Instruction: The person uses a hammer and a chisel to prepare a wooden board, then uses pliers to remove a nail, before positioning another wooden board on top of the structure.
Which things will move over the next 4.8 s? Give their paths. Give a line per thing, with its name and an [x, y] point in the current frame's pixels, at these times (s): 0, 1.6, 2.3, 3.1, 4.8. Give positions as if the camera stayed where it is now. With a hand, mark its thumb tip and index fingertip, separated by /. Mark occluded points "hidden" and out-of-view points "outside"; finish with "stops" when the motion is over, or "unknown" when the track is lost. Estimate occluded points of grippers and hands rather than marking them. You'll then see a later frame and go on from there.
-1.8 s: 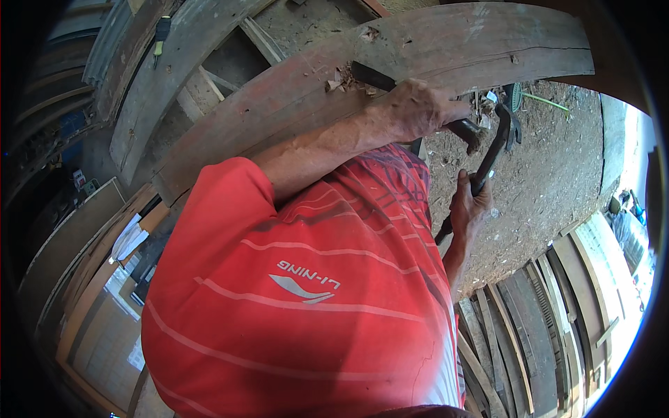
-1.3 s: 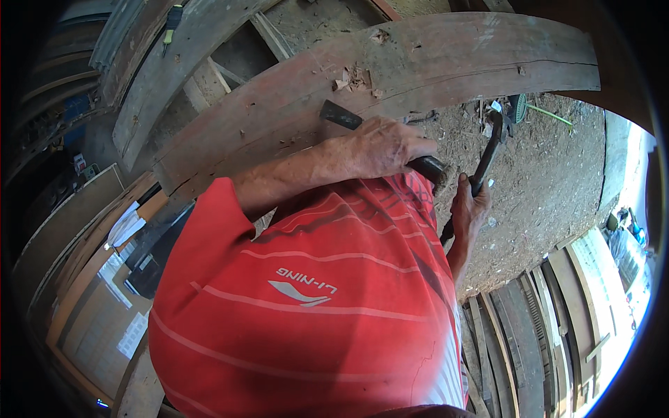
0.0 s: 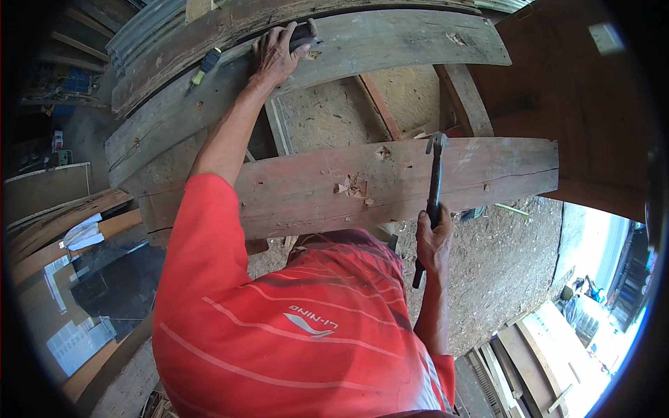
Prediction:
black claw hammer: [433, 199] [399, 67] stops
dark chisel: [287, 38] [270, 44] stops
black pincer pliers: hidden [399, 207] [399, 207] [391, 206] [480, 277]
left hand: [304, 43]/[294, 23] [452, 152]/[466, 131] [499, 166]/[500, 142] [498, 170]/[491, 142] [475, 249]/[476, 248]
right hand: [424, 211]/[428, 205] [402, 294]/[403, 295] [413, 264]/[410, 265] [384, 214]/[383, 211] [475, 273]/[463, 264]

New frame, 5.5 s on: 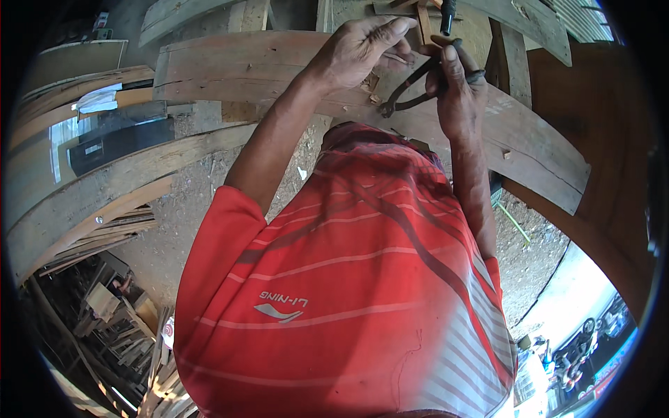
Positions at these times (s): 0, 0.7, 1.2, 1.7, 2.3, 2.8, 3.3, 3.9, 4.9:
black pincer pliers: [426, 82] [431, 72] [395, 60] [390, 63] [394, 54] [390, 40] [370, 54] [366, 51] [404, 36]
left hand: [405, 33]/[410, 32] [356, 114]/[365, 94] [368, 67]/[377, 51] [377, 71]/[384, 59] [401, 90]/[389, 45] [400, 79]/[394, 48] [364, 68]/[354, 48] [360, 73]/[346, 53] [344, 71]/[341, 56]
right hand: [451, 50]/[433, 41] [456, 51]/[449, 34] [391, 43]/[388, 22] [386, 45]/[375, 40] [368, 31]/[371, 56] [365, 31]/[374, 46] [352, 32]/[364, 52] [346, 46]/[352, 56] outside

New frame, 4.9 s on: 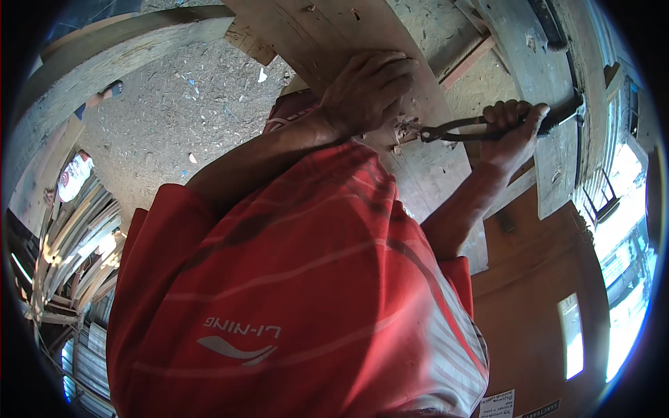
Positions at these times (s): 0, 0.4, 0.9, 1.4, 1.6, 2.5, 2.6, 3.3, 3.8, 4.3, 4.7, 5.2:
black pincer pliers: [473, 129] [496, 153] [489, 195] [482, 227] [478, 240] [476, 216] [479, 213] [466, 179] [465, 171] [466, 157] [458, 128] [456, 122]
left hand: [397, 96]/[409, 84] [396, 89]/[408, 79] [442, 205]/[451, 188] [454, 247]/[462, 240] [452, 249]/[455, 242] [432, 185]/[431, 177] [432, 160]/[430, 153] [399, 78]/[399, 72] [397, 84]/[399, 77] [396, 85]/[398, 77] [391, 86]/[395, 77] [388, 85]/[393, 78]
right hand: [548, 113]/[517, 115] [579, 180]/[557, 166] [540, 232]/[530, 225] [522, 258]/[514, 255] [520, 265]/[508, 262] [514, 259]/[519, 224] [514, 254]/[518, 217] [474, 174]/[474, 142] [477, 173]/[475, 142] [471, 157]/[474, 133] [454, 127]/[461, 112] [451, 116]/[462, 107]

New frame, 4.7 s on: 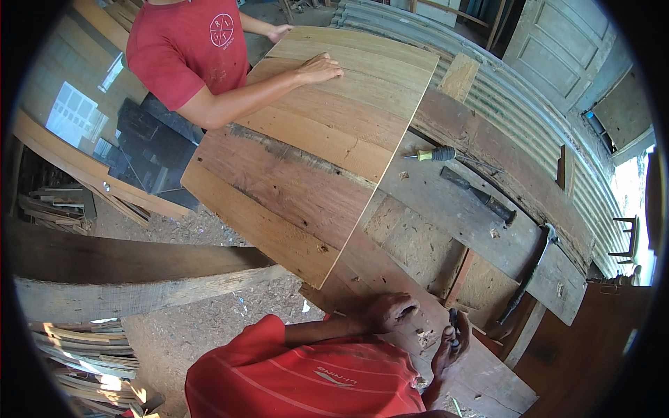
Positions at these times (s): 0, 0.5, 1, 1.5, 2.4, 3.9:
dark chisel: [478, 194] [478, 194] [478, 194] [478, 194] [478, 194] [490, 201]
black pincer pliers: [455, 327] [453, 324] [488, 359] [483, 373] [516, 321] [537, 247]
yellow and black screwdriver: [435, 155] [435, 155] [435, 155] [435, 155] [435, 155] [429, 141]
left hand: [413, 314]/[414, 307] [411, 314]/[413, 308] [412, 301]/[411, 296] [409, 349]/[417, 339] [412, 351]/[424, 334] [447, 158]/[448, 148]
right hand: [452, 328]/[460, 313] [449, 322]/[460, 309] [517, 366]/[508, 345] [512, 380]/[504, 357] [506, 313]/[515, 309] [499, 221]/[504, 201]

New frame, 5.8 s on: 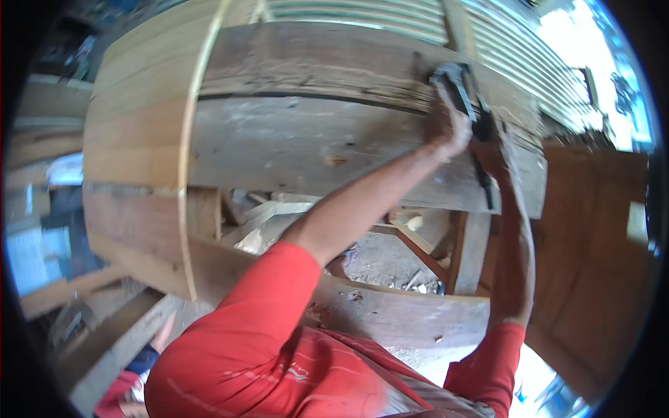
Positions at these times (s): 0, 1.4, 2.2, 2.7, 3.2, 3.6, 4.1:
left hand: [463, 112]/[442, 85] [329, 343]/[327, 326] [232, 374]/[225, 361] [183, 371]/[180, 364] [163, 329]/[164, 325] [149, 309]/[151, 310] [102, 220]/[104, 220]
right hand: [474, 132]/[491, 111] [354, 294]/[372, 269] [194, 346]/[183, 320] [170, 303]/[179, 283] [222, 297]/[223, 300] [149, 277]/[161, 272] [140, 257]/[155, 247]

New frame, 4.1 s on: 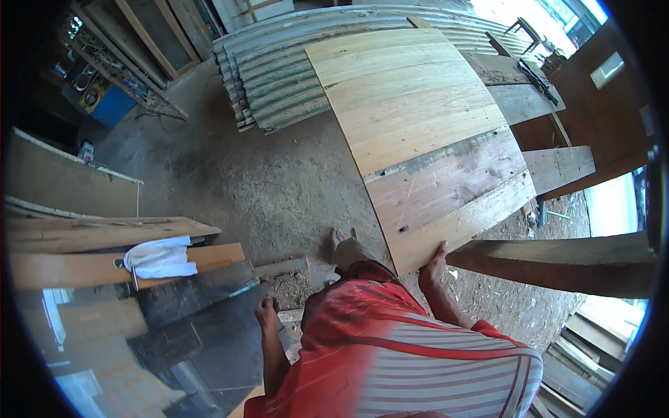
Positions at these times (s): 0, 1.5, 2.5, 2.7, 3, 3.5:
wide panel of joined wooden planks: [420, 134] [395, 74] [398, 86] [402, 88] [403, 89] [408, 97]
left hand: [269, 296]/[271, 296] [340, 43]/[338, 58] [338, 45]/[336, 61] [340, 45]/[336, 61] [332, 47]/[328, 61] [291, 73]/[291, 85]
right hand: [447, 243]/[434, 241] [406, 180]/[435, 197] [404, 185]/[434, 200] [405, 186]/[435, 201] [407, 178]/[436, 192] [383, 72]/[406, 68]

